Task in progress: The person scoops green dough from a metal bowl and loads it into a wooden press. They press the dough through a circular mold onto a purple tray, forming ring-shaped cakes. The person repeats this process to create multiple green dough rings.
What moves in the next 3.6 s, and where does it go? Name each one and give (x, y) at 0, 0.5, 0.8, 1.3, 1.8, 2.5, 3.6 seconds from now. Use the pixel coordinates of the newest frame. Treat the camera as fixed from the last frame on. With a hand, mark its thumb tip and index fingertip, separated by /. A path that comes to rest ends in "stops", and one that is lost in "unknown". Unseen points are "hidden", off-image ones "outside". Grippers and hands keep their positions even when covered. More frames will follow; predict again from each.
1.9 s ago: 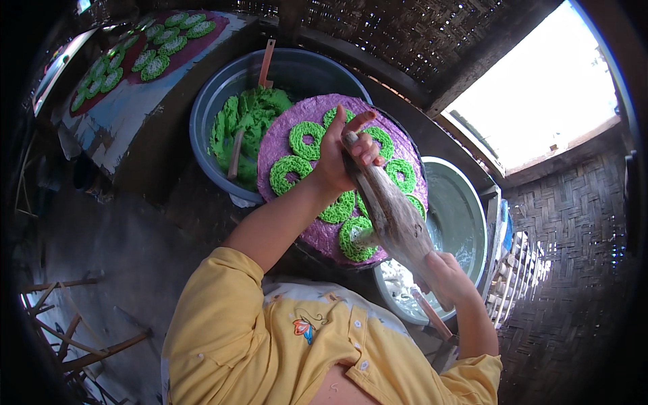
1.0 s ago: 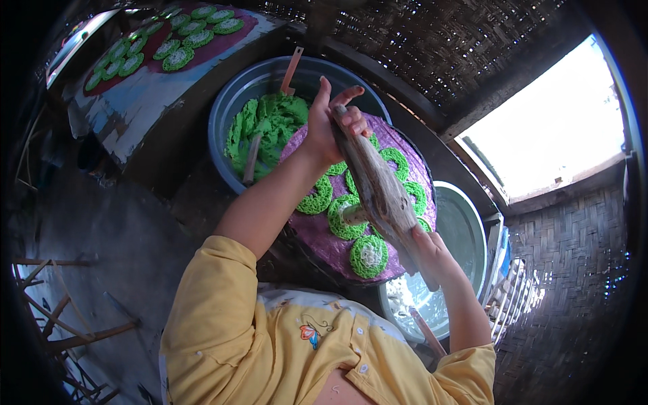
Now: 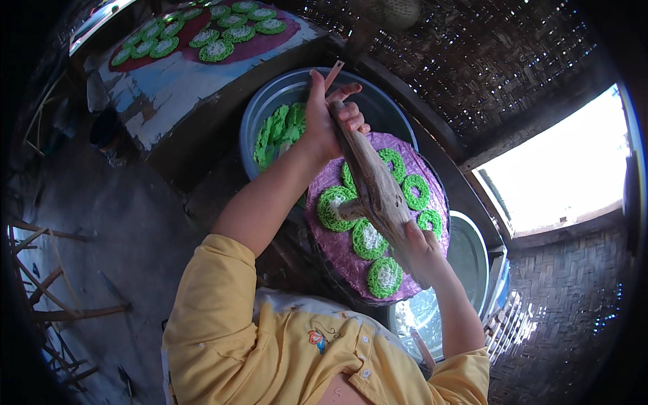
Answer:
wooden press plunger half: (379, 189) (378, 182) (368, 177) (378, 174) (497, 194) (491, 390) (393, 242)
wooden press barrel half: (359, 205) (359, 194) (354, 185) (357, 179) (477, 187) (430, 274) (364, 142)
wooden spatula coated in white dough: (422, 347) (422, 347) (422, 347) (422, 347) (422, 347) (422, 347) (440, 339)
left hand: (307, 72)/(359, 87) (311, 57)/(364, 71) (297, 53)/(349, 68) (306, 29)/(376, 35) (471, 213)/(476, 187) (418, 284)/(440, 267) (346, 187)/(365, 145)
right hand: (410, 220)/(396, 242) (402, 218)/(391, 233) (390, 212)/(381, 225) (398, 215)/(385, 220) (492, 243)/(473, 227) (510, 378)/(549, 354) (444, 341)/(437, 337)

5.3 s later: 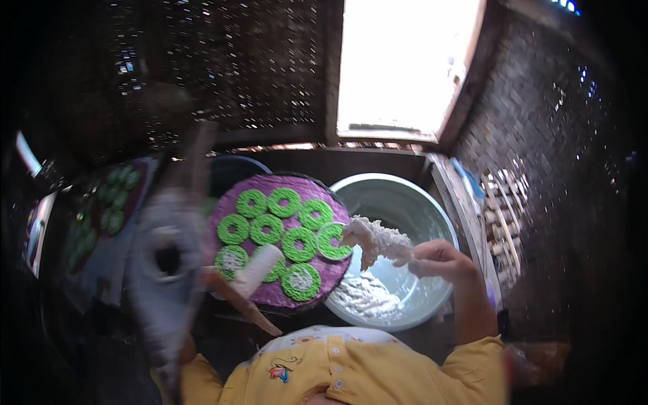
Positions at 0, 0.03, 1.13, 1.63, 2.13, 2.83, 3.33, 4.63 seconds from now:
wooden press plunger half: (238, 294) (245, 299) (252, 309) (249, 314) (251, 309) (343, 284) (337, 279) (366, 242)
wooden press barrel half: (167, 258) (196, 257) (259, 257) (264, 254) (264, 251) (323, 227) (310, 221) (292, 238)
wooden spatula coated in white dough: (405, 255) (402, 253) (360, 296) (378, 259) (366, 289) (412, 250) (408, 247) hidden
scoop of white dough: (367, 238) (360, 234) (257, 254) (262, 255) (259, 249) (328, 213) (328, 204) hidden
left hand: (203, 273)/(191, 237) (228, 265)/(216, 233) (257, 265)/(258, 237) (270, 268)/(267, 239) (267, 262)/(265, 233) (319, 226)/(315, 201) (317, 223)/(313, 197) (306, 266)/(305, 235)
right hand: (419, 271)/(403, 265) (414, 270)/(395, 264) (322, 290)/(324, 286) (363, 269)/(375, 257) (299, 290)/(306, 279) (394, 249)/(405, 246) (396, 257)/(407, 248) (335, 290)/(364, 198)

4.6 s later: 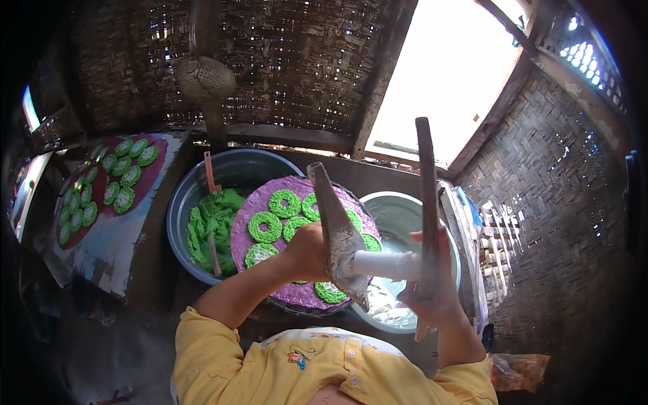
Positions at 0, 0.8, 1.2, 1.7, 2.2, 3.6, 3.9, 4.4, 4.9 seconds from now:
wooden press plunger half: (427, 258) (416, 228) (444, 215) (403, 215) (401, 205) (334, 191) (333, 195) (298, 184) (287, 188)
wooden press barrel half: (342, 248) (376, 230) (407, 241) (380, 228) (378, 219) (318, 209) (320, 213) (283, 203) (275, 205)
left hand: (352, 274)/(356, 246) (371, 252)/(387, 211) (398, 156)/(418, 124) (334, 147)/(360, 156) (327, 130)/(356, 142) (247, 135)/(279, 122) (244, 143)/(276, 132) (207, 129)/(233, 117) (199, 140)/(223, 127)
right hand: (392, 296)/(432, 224) (423, 283)/(387, 246) (478, 259)/(419, 261) (434, 248)/(412, 254) (431, 235)/(408, 240) (367, 200)/(351, 223) (368, 205)/(358, 223) (332, 187)/(320, 210) (320, 191)/(318, 212)

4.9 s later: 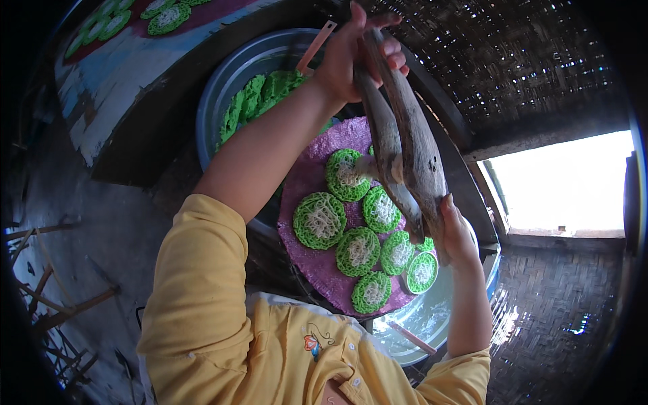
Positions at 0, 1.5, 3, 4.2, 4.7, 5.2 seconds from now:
wooden press plunger half: (423, 160) (464, 187) (461, 215) (156, 221) (210, 237) (224, 221)
wooden press barrel half: (389, 165) (445, 183) (450, 220) (144, 247) (196, 238) (202, 218)
white circular ring mold: (420, 272) (420, 272) (420, 272) (417, 255) (356, 341) (311, 279)
left hand: outside/(401, 15) (440, 51)/(471, 73) (454, 93)/(484, 118) (167, 214)/(161, 192) (191, 218)/(193, 199) (207, 192)/(204, 173)
right hand: (446, 192)/(414, 201) (481, 208)/(455, 217) (476, 248)/(455, 263) (431, 262)/(432, 262) (368, 340)/(364, 341) (315, 290)/(308, 292)

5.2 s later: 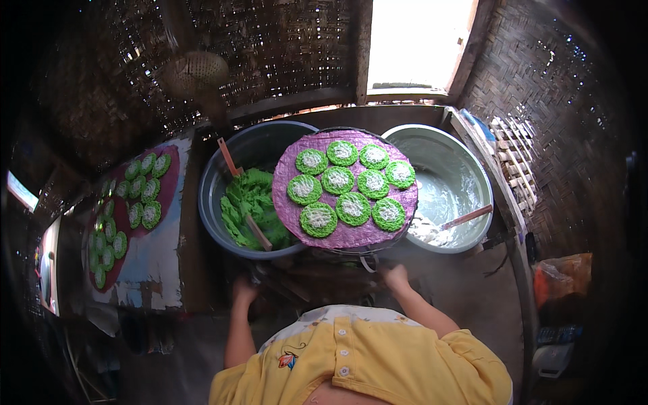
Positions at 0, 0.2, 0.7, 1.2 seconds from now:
left hand: (264, 283)/(252, 277) (247, 272)/(241, 267) (284, 192)/(275, 178) (292, 183)/(295, 166)
right hand: (379, 265)/(378, 272) (385, 268)/(385, 274) (412, 194)/(415, 193) (415, 194)/(410, 182)

